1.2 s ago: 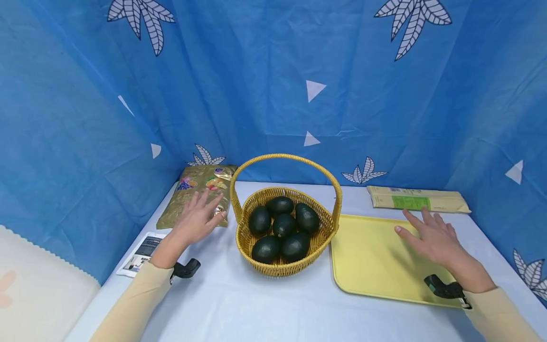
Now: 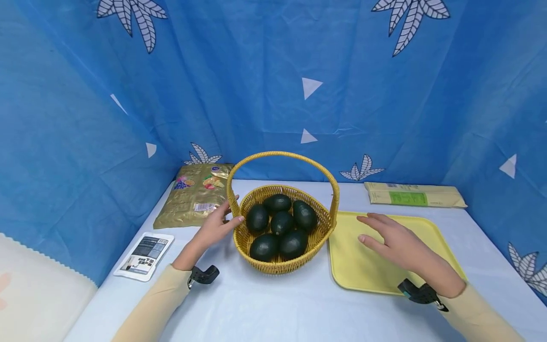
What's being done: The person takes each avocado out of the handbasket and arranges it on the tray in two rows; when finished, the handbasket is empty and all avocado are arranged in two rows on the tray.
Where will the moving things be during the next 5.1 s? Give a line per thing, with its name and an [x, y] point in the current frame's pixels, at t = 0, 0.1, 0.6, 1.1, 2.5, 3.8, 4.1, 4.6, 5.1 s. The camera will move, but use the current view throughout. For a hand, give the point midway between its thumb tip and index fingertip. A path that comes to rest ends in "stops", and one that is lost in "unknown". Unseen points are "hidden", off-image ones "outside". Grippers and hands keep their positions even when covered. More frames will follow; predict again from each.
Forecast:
dark green avocado: [293, 244] [293, 244] [293, 244] [293, 244] [291, 247] [293, 244] [295, 242] [302, 236] [320, 243]
right hand: [359, 230] [354, 230] [317, 236] [289, 240] [284, 245] [282, 244] [284, 240] [295, 229] [315, 238]

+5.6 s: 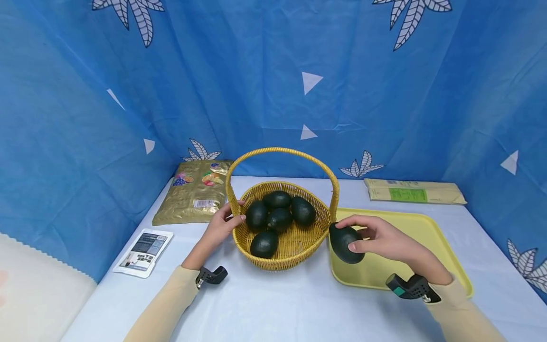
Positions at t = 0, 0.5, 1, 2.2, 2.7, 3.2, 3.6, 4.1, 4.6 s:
dark green avocado: [347, 243] [354, 226] [349, 218] [345, 220] stops
right hand: [344, 238] [352, 221] [346, 213] [341, 213] [346, 211] [354, 207] [356, 207] [330, 224] [286, 232]

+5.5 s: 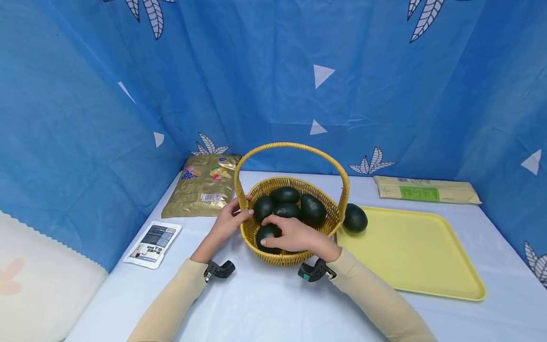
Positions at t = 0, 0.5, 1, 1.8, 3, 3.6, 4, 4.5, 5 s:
dark green avocado: [269, 237] [270, 239] [272, 240] [280, 236] [354, 235] [383, 218] [391, 216] stops
right hand: [261, 237] [261, 243] [263, 246] [272, 233] [353, 228] [385, 210] [389, 208] [392, 210] [393, 210]

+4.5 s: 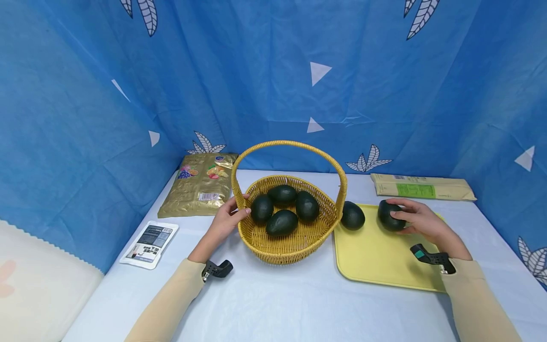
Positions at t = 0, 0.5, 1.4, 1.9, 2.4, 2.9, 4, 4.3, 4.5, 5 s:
right hand: [389, 207] [390, 208] [395, 205] [401, 203] [406, 197] [377, 208] [290, 215] [283, 212] [280, 215] [279, 221]

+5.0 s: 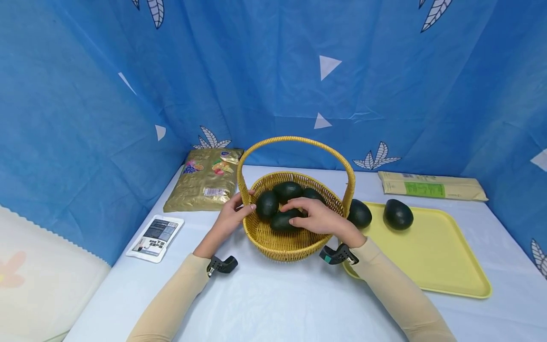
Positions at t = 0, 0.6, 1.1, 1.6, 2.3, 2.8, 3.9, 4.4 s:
dark green avocado: [286, 220] [285, 233] [286, 235] [290, 236] [290, 235] [294, 226] [372, 235] [421, 223]
right hand: [284, 218] [284, 228] [282, 234] [282, 237] [282, 237] [287, 225] [374, 228] [425, 216]

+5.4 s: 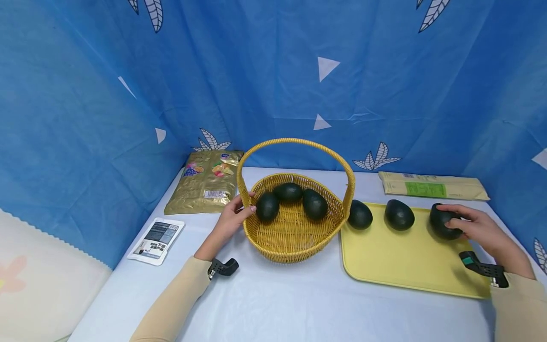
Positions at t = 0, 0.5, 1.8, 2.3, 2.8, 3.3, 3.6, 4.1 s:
right hand: [440, 213] [442, 212] [448, 212] [457, 206] [446, 200] [403, 211] [367, 218] [306, 218]

